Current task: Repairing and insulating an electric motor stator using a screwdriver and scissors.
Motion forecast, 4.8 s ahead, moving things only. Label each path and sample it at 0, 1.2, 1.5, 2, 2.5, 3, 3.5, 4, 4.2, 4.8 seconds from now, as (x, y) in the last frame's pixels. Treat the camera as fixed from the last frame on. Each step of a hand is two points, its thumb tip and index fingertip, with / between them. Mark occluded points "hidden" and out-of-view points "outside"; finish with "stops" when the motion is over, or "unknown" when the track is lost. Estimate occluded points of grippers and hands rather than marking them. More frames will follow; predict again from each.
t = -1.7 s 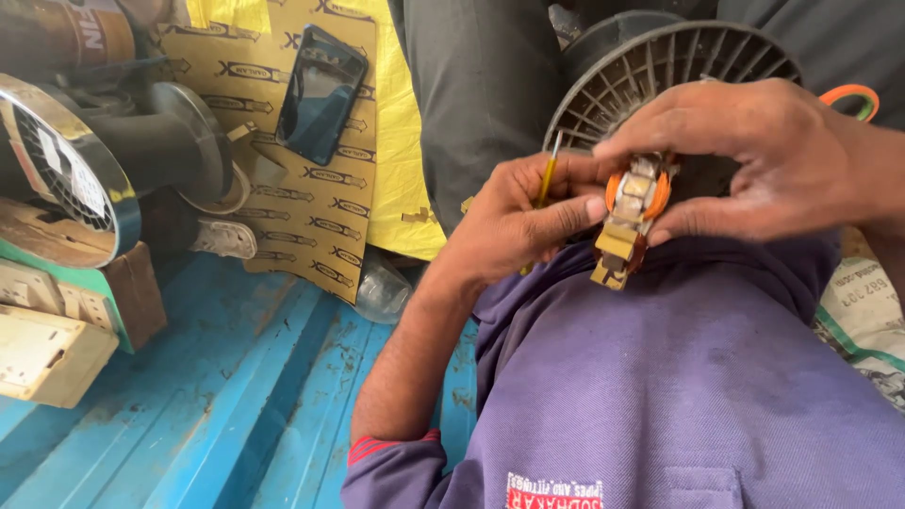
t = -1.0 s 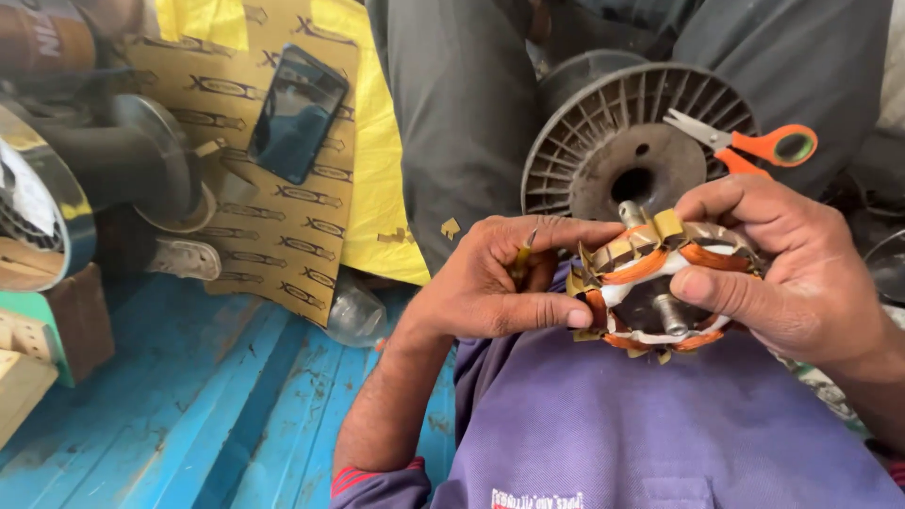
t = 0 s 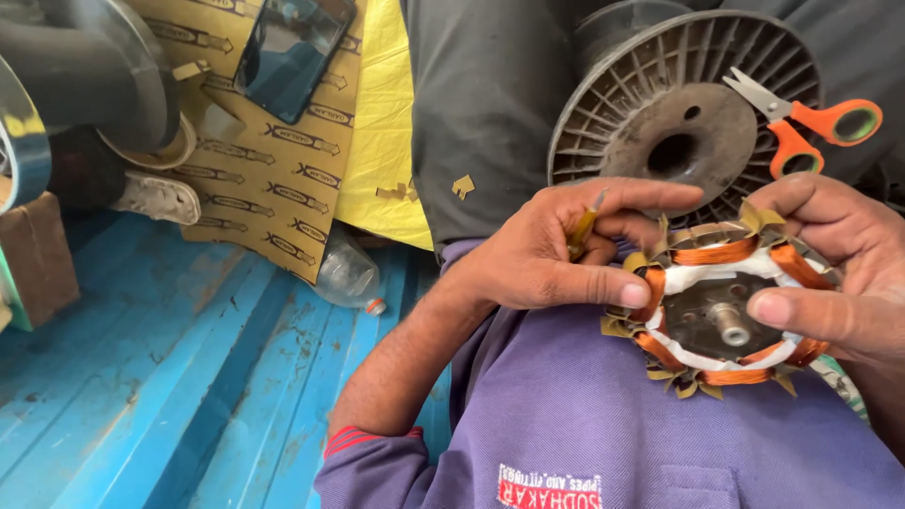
copper-wound motor stator: (717, 308) (694, 254) (699, 279) (721, 245) (710, 235) (700, 238) (708, 247) (722, 187) (705, 165) (684, 157)
yellow tester screwdriver: (583, 230) (589, 210) (616, 218) (649, 204) (657, 203) (649, 208) (619, 183) (554, 187) (623, 237) (587, 203)
left hand: (643, 297)/(680, 202) (662, 279)/(672, 192) (678, 287)/(701, 243) (704, 273)/(716, 218) (706, 263)/(711, 213) (696, 272)/(707, 223) (674, 249)/(701, 214) (630, 173)/(630, 151) (697, 248)/(686, 197) (661, 216)/(643, 178)
right hand: (756, 299)/(748, 231) (741, 244)/(725, 180) (730, 314)/(708, 258) (738, 288)/(738, 206) (772, 258)/(792, 198) (783, 233)/(773, 205) (762, 310)/(746, 203) (719, 258)/(822, 189) (682, 260)/(786, 189) (697, 264)/(707, 213)

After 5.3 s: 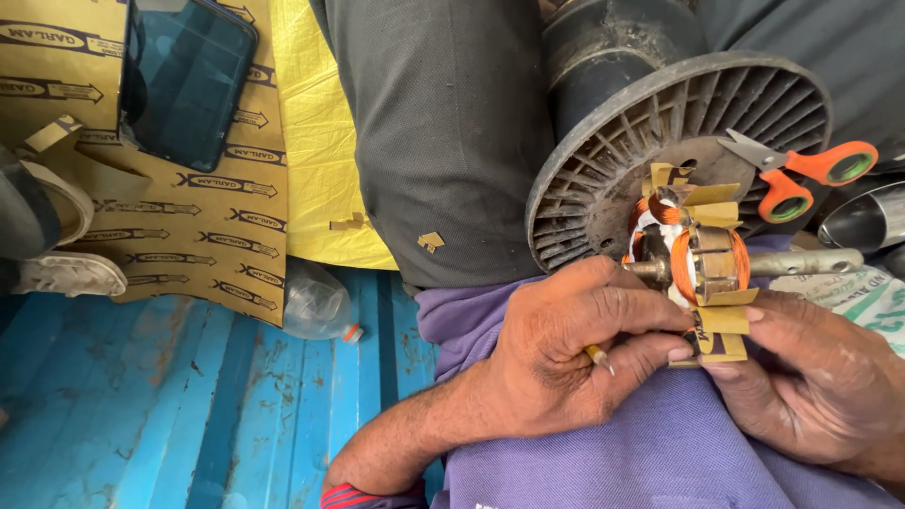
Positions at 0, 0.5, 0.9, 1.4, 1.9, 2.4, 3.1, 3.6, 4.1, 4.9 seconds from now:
copper-wound motor stator: (696, 260) (691, 261) (692, 264) (691, 268) (697, 267) (712, 268) (714, 254) (714, 259) (791, 285) (789, 280)
yellow tester screwdriver: (595, 355) (600, 365) (596, 385) (600, 395) (612, 409) (641, 421) (637, 350) (637, 348) (716, 424) (735, 425)
left hand: (682, 359)/(682, 318) (684, 362)/(684, 316) (662, 363)/(683, 345) (652, 365)/(693, 352) (669, 387)/(698, 364) (684, 403)/(726, 383) (707, 358)/(692, 306) (710, 362)/(706, 307) (795, 409)/(842, 368) (789, 381)/(851, 374)
right hand: (715, 353)/(733, 308) (708, 354)/(731, 307) (700, 355)/(726, 316) (698, 353)/(727, 317) (703, 361)/(747, 321) (731, 343)/(746, 332) (763, 335)/(793, 310) (757, 335)/(791, 313) (789, 353)/(844, 292) (790, 342)/(835, 333)

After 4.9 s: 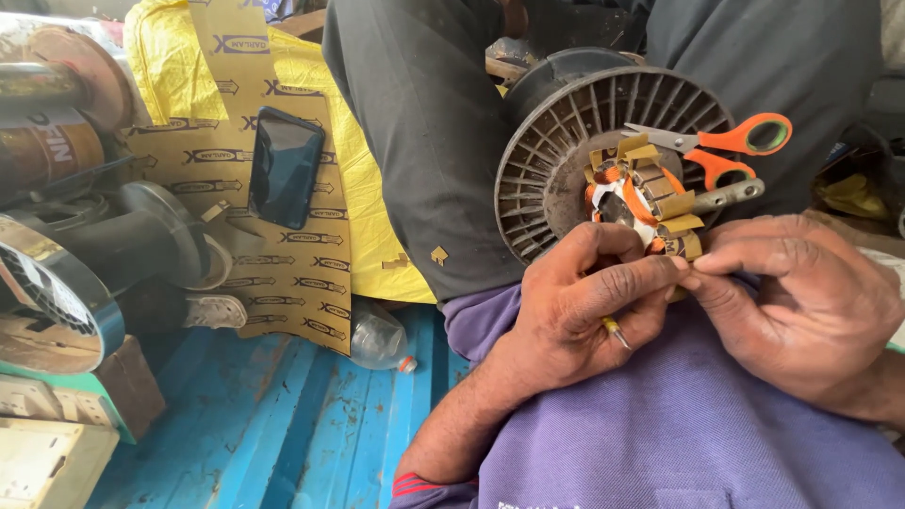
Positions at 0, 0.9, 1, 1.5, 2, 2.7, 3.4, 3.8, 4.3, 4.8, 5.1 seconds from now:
yellow tester screwdriver: (612, 327) (609, 324) (611, 326) (617, 339) (605, 328) (613, 325) (612, 323) (613, 324) (618, 326) (606, 309) (626, 311)
left hand: (665, 289)/(678, 259) (690, 288)/(670, 231) (691, 289)/(674, 236) (693, 292)/(683, 257) (668, 273)/(674, 250) (670, 272)/(680, 256) (674, 275)/(684, 259) (676, 275)/(687, 259) (672, 276)/(687, 260) (679, 267)/(666, 228) (683, 261)/(677, 238)
right hand: (690, 269)/(713, 249) (693, 262)/(723, 238) (693, 262)/(723, 239) (697, 261)/(734, 239) (700, 257)/(717, 234) (711, 261)/(720, 225) (705, 261)/(722, 235) (701, 265)/(718, 244) (691, 265)/(703, 246) (701, 247)/(707, 223) (706, 251)/(706, 233)

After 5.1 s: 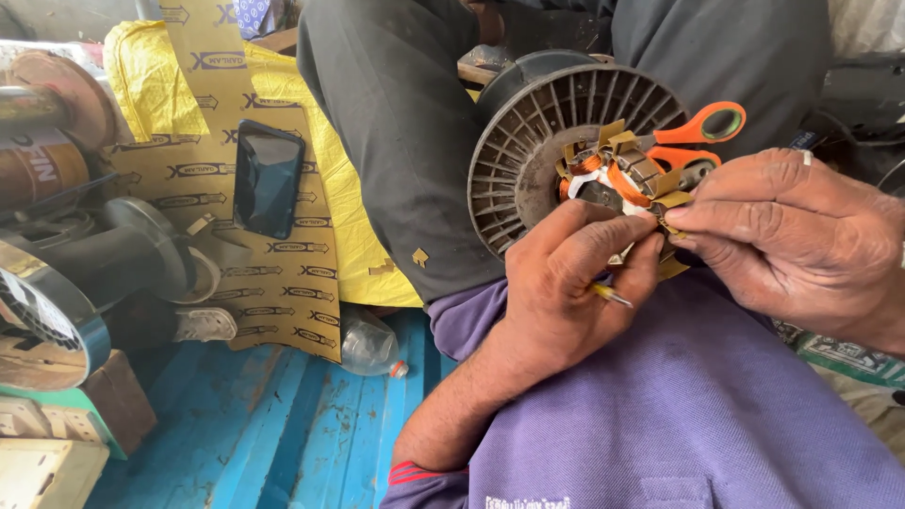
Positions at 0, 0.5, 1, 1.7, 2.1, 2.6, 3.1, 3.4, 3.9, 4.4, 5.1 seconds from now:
copper-wound motor stator: (622, 189) (627, 188) (640, 187) (645, 189) (646, 191) (640, 188) (639, 194) (640, 195) (644, 187) (666, 223) (666, 223)
yellow tester screwdriver: (605, 293) (646, 294) (660, 301) (644, 313) (640, 304) (636, 301) (615, 302) (600, 302) (644, 297) (537, 233) (567, 205)
orange-handled scissors: (660, 141) (660, 141) (660, 141) (660, 141) (660, 141) (660, 141) (660, 141) (660, 141) (660, 141) (691, 151) (719, 132)
left hand: (658, 242)/(649, 218) (655, 237)/(651, 227) (670, 242)/(666, 229) (674, 261)/(676, 239) (674, 255)/(676, 232) (665, 263)/(658, 255) (662, 269)/(657, 257) (652, 266)/(649, 254) (695, 252)/(698, 207) (560, 214)/(536, 165) (666, 331)/(686, 173)
right hand: (680, 232)/(677, 213) (684, 255)/(682, 218) (691, 230)/(692, 206) (703, 245)/(691, 234) (705, 231)/(705, 233) (708, 256)/(678, 243) (700, 238)/(697, 242) (720, 219)/(710, 220) (705, 220)/(725, 198) (722, 205)/(707, 171) (744, 175)/(741, 95)

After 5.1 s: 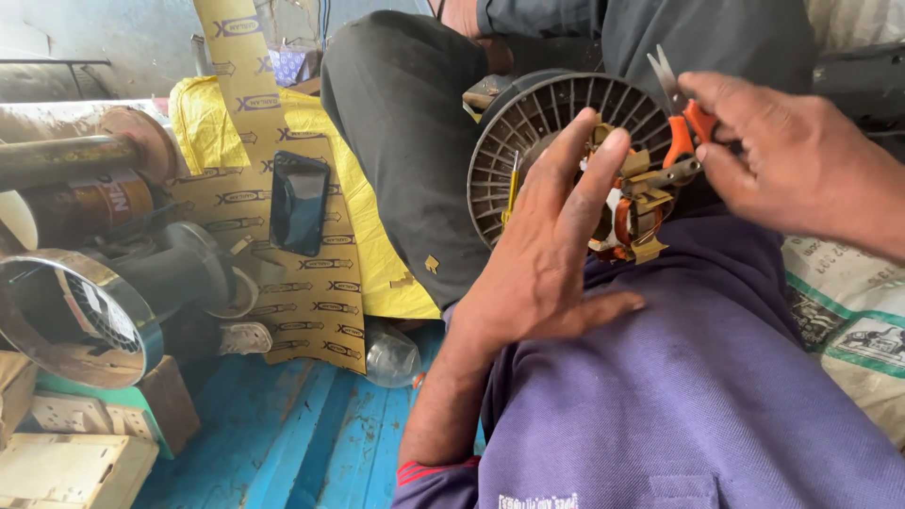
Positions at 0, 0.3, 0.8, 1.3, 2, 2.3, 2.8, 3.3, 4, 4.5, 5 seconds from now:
copper-wound motor stator: (631, 202) (626, 209) (653, 197) (661, 202) (677, 220) (669, 223) (664, 219) (646, 223) (619, 202) (619, 202) (631, 178)
orange-handled scissors: (682, 116) (762, 61) (798, 144) (687, 201) (673, 196) (672, 202) (660, 194) (656, 195) (683, 159) (678, 141) (641, 125)
left hand: (632, 293)/(612, 132) (617, 274)/(637, 134) (653, 248)/(658, 164) (675, 209)/(741, 153) (702, 195)/(741, 148) (699, 201)/(734, 157) (694, 200)/(724, 160) (678, 200)/(700, 165) (581, 193)/(566, 168) (617, 258)/(613, 240) (674, 238)/(657, 218)
right hand: (706, 151)/(693, 79) (773, 69)/(762, 29) (827, 167)/(780, 133) (732, 234)/(675, 180) (722, 223)/(654, 173) (724, 232)/(665, 179) (716, 223)/(645, 177) (711, 223)/(644, 178) (734, 171)/(679, 135) (698, 169)/(701, 128) (665, 132)/(675, 121)

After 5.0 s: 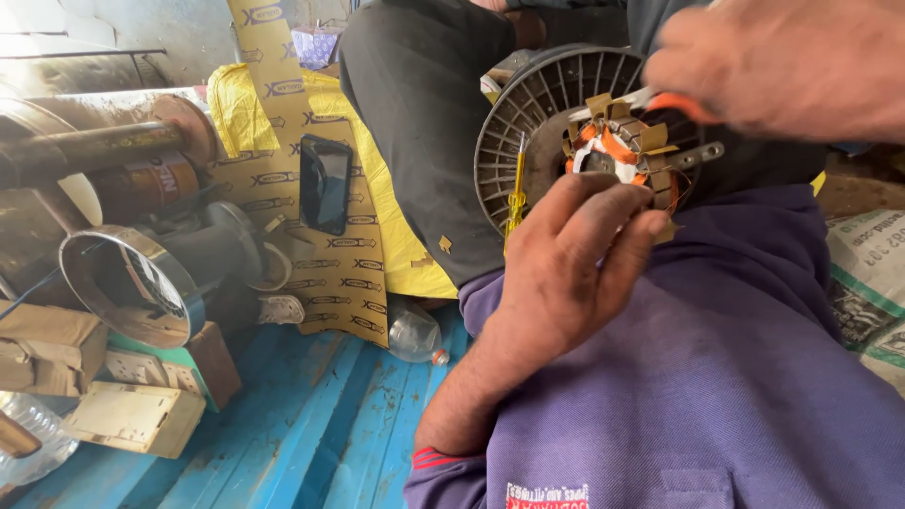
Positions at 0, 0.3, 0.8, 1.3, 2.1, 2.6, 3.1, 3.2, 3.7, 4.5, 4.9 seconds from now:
copper-wound motor stator: (622, 160) (624, 166) (591, 194) (543, 216) (541, 206) (543, 212) (544, 212) (546, 213) stops
orange-handled scissors: (656, 102) (632, 102) (647, 92) stops
left hand: (660, 223)/(641, 201) (684, 270)/(632, 179) (606, 244)/(561, 202) (568, 281)/(521, 242) (552, 260)/(530, 245) (540, 258)/(525, 237) (533, 255)/(516, 236) (532, 255)/(516, 235) (544, 271)/(520, 235) (528, 248)/(509, 235) (525, 247)/(508, 232)
right hand: (672, 109)/(684, 96) (699, 123)/(667, 115) (631, 235)/(603, 164) (568, 256)/(538, 210) (564, 250)/(539, 213) (567, 259)/(538, 215) (569, 262)/(541, 214) (570, 260)/(543, 213) (579, 252)/(563, 208) stops

